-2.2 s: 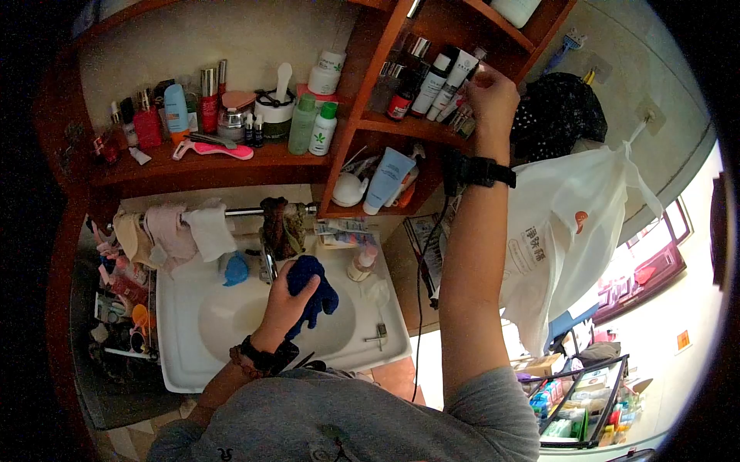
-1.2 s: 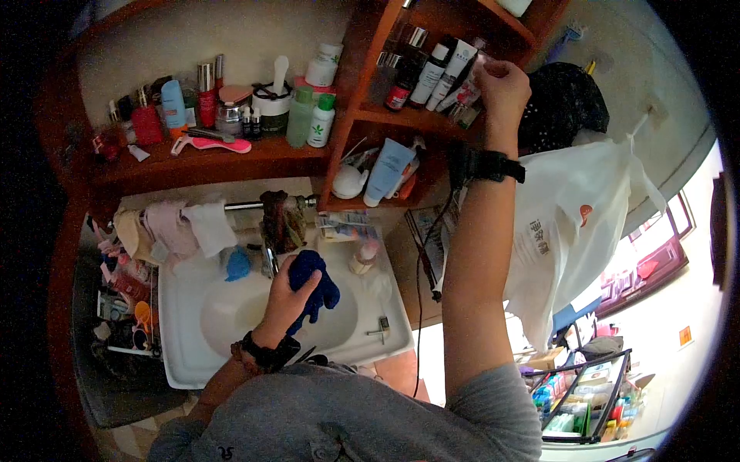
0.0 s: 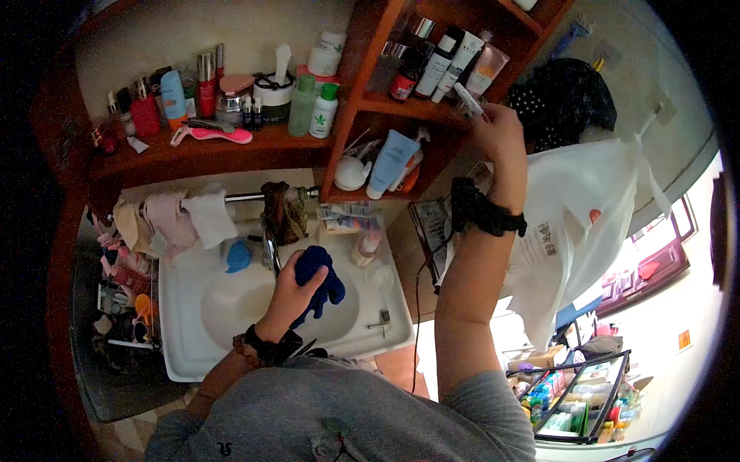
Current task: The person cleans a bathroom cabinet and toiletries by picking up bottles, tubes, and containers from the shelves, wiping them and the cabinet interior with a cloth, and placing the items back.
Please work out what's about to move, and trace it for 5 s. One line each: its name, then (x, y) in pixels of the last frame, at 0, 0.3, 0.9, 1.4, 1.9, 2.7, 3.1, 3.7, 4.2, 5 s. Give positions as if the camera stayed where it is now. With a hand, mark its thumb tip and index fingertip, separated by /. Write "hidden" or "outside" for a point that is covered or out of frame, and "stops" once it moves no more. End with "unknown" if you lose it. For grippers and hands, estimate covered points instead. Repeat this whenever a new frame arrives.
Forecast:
dark blue cloth: (318, 281) (320, 281) (298, 280) (224, 298) (203, 334) (263, 288) (287, 300) (289, 300) (321, 281) (277, 287)
small white and pink tube: (469, 102) hidden hidden hidden (271, 295) (349, 235) (446, 162) (306, 289) hidden hidden
left hand: (325, 268)/(317, 258) (326, 270)/(320, 262) (299, 265)/(295, 260) (215, 282)/(197, 278) (197, 332)/(175, 318) (257, 273)/(250, 269) (284, 283)/(279, 278) (282, 292)/(286, 280) (300, 272)/(294, 244) (246, 260)/(263, 247)
right hand: (471, 113)/(479, 113) (487, 100)/(495, 98) (376, 275)/(379, 272) (298, 311)/(293, 298) (273, 303)/(276, 298) (347, 319)/(346, 317) (438, 188)/(441, 179) (319, 313)/(319, 297) (325, 305)/(340, 271) (292, 294)/(294, 281)

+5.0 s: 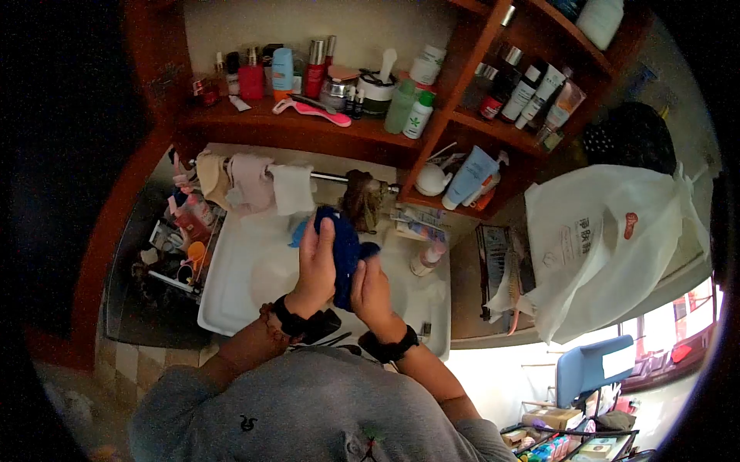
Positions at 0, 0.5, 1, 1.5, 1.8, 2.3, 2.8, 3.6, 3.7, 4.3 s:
dark blue cloth: (345, 254) (354, 283) (331, 293) (270, 260) (233, 259) (234, 267) (238, 263) (279, 207) (291, 192) (301, 185)
small white and pink tube: hidden hidden (365, 256) (300, 220) (258, 107) (254, 102) (242, 102) (250, 104) stops
pink-handled facial roller: (314, 111) (314, 111) (314, 111) (314, 111) (314, 111) (314, 111) (314, 111) (310, 144) (313, 146) (303, 113)
left hand: (324, 221)/(342, 216) (355, 235)/(375, 240) (351, 259)/(364, 258) (273, 241)/(279, 234) (227, 232)/(241, 242) (230, 237)/(240, 246) (235, 233)/(244, 242) (294, 163)/(297, 153) (302, 143)/(309, 136) (304, 133)/(311, 126)
right hand: (351, 273)/(357, 262) (369, 256)/(367, 241) (371, 249)/(373, 243) (315, 194)/(315, 193) (276, 106)/(280, 102) (257, 107)/(268, 99) (252, 109)/(254, 103) (287, 117)/(271, 115) (286, 119)/(271, 117) (308, 140)/(321, 133)

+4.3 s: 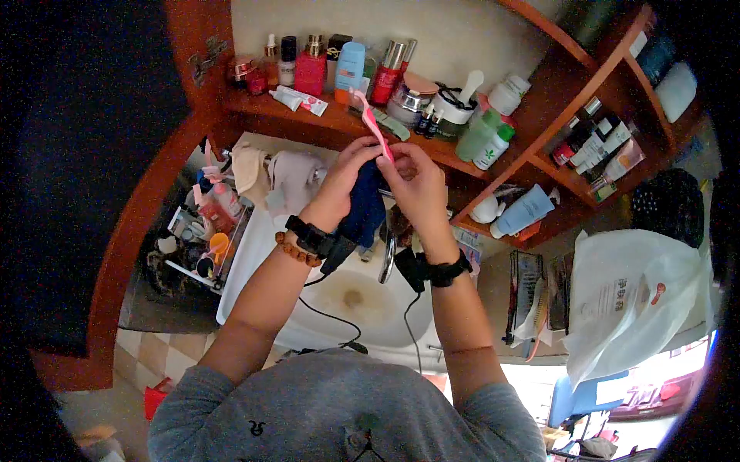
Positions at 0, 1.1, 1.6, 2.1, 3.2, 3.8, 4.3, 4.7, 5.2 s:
dark blue cloth: (364, 206) (348, 207) (390, 289) (410, 309) (395, 330) (359, 325) (358, 319) (356, 315) (364, 316)
light blue squeeze tube: (521, 210) (521, 210) (521, 210) (521, 210) (472, 331) (462, 327) (469, 329) (477, 332) (492, 336)
white cosmetic brush: hidden hidden hidden hidden hidden hidden hidden (505, 206) (515, 245)
left hand: (374, 148)/(381, 141) (366, 162)/(368, 144) (393, 262)/(407, 233) (420, 301)/(426, 275) (396, 308)/(404, 302) (352, 297)/(361, 293) (354, 294)/(363, 290) (356, 292)/(363, 287) (364, 292)/(371, 289)
right hand: (382, 160)/(394, 152) (403, 141)/(415, 128) (385, 287)/(402, 251) (544, 235)/(553, 230) (481, 336)/(485, 334) (470, 327)/(480, 323) (498, 224)/(514, 213) (503, 208)/(510, 208) (527, 270)/(520, 261)

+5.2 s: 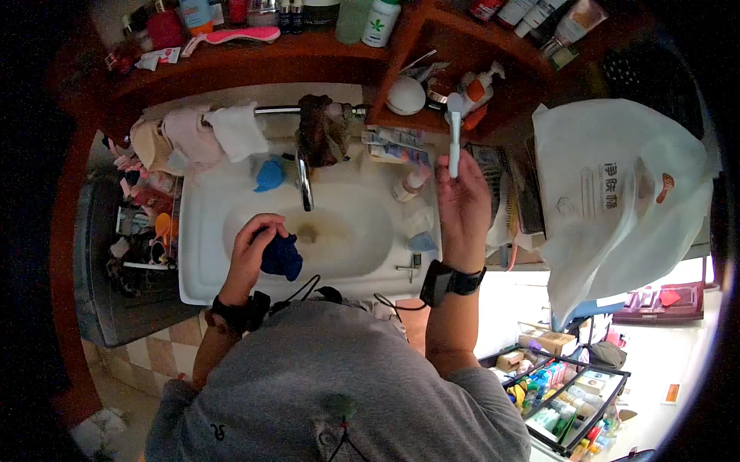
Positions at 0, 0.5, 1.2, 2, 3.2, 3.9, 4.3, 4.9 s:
dark blue cloth: (281, 256) (289, 262) (255, 271) (260, 266) (287, 262) (322, 256) (405, 170) (383, 199)
white cosmetic brush: (454, 133) (428, 122) outside outside outside stops
round white container: (405, 96) (405, 96) hidden hidden (409, 102) (411, 109) (405, 107) (391, 144)
left hand: (274, 229)/(283, 223) (285, 233)/(295, 228) (248, 241)/(256, 232) (256, 237)/(264, 231) (283, 232)/(290, 228) (343, 214)/(345, 198) (411, 112)/(419, 126) (391, 148)/(392, 160)
right hand: (468, 159)/(458, 149) (435, 159)/(425, 140) outside outside (398, 113)/(429, 91) (401, 119)/(442, 94) (427, 91)/(441, 92) (428, 64)/(432, 70)

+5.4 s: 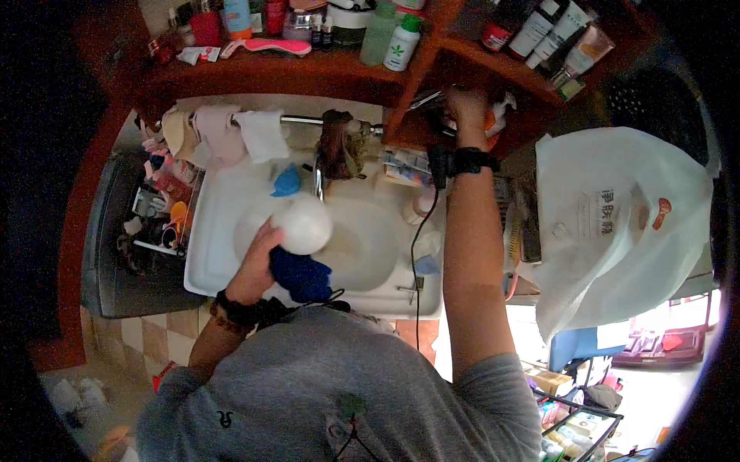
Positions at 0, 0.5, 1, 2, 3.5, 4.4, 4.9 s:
dark blue cloth: (301, 275) (230, 296) (230, 301) (221, 297) (230, 281) (318, 258) (347, 261)
round white container: (302, 224) (216, 262) (204, 272) (213, 267) hidden (217, 267) (217, 267)
bunch of silver metal tools: (428, 100) (436, 105) (294, 224) (238, 192) stops
white bottle with orange cap: (483, 129) (483, 129) (483, 129) (483, 129) (483, 129) (488, 134) (454, 287)
left hand: (280, 227)/(296, 210) (212, 267)/(213, 259) (201, 275)/(200, 268) (214, 266)/(206, 260) (227, 262)/(232, 249) (334, 235)/(342, 226) (367, 241)/(375, 236)
right hand: (445, 86)/(454, 89) (452, 98)/(461, 93) (324, 206)/(326, 200) (249, 193)/(252, 196) (261, 272)/(247, 265) (481, 138)/(495, 131) (457, 290)/(469, 276)

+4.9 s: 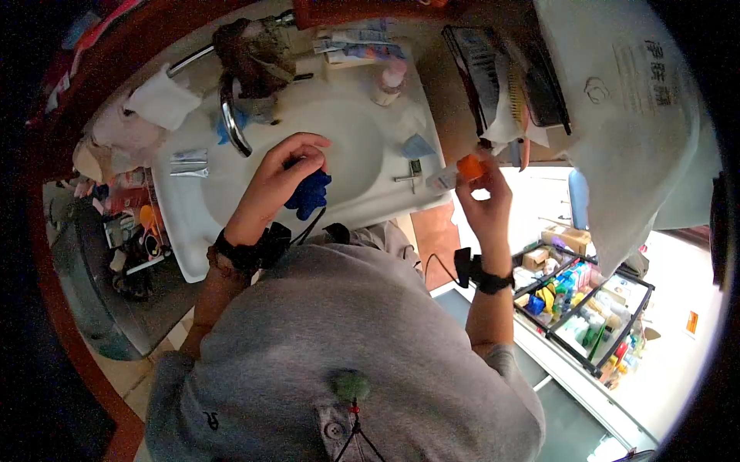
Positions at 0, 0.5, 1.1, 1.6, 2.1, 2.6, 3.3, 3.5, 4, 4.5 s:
dark blue cloth: (308, 193) (308, 199) (287, 204) (287, 204) (277, 215) (263, 218) (257, 220) (258, 215) (262, 218) (247, 220)
white bottle with orange cap: (457, 173) (435, 181) (429, 178) (396, 166) (392, 161) (408, 164) (404, 165) (406, 166) hidden hidden
left hand: (321, 158)/(331, 146) (322, 166)/(331, 155) (294, 170)/(303, 160) (294, 170)/(302, 161) (281, 181)/(290, 169) (262, 185)/(270, 173) (255, 187)/(262, 175) (255, 184)/(262, 170) (255, 182)/(261, 167) (247, 182)/(253, 169)
right hand: (462, 177)/(473, 157) (431, 183)/(438, 176) (428, 179)/(436, 171) (418, 183)/(432, 170) (391, 171)/(391, 162) (403, 167)/(411, 163) (395, 173)/(415, 164) (398, 180)/(417, 170) outside outside

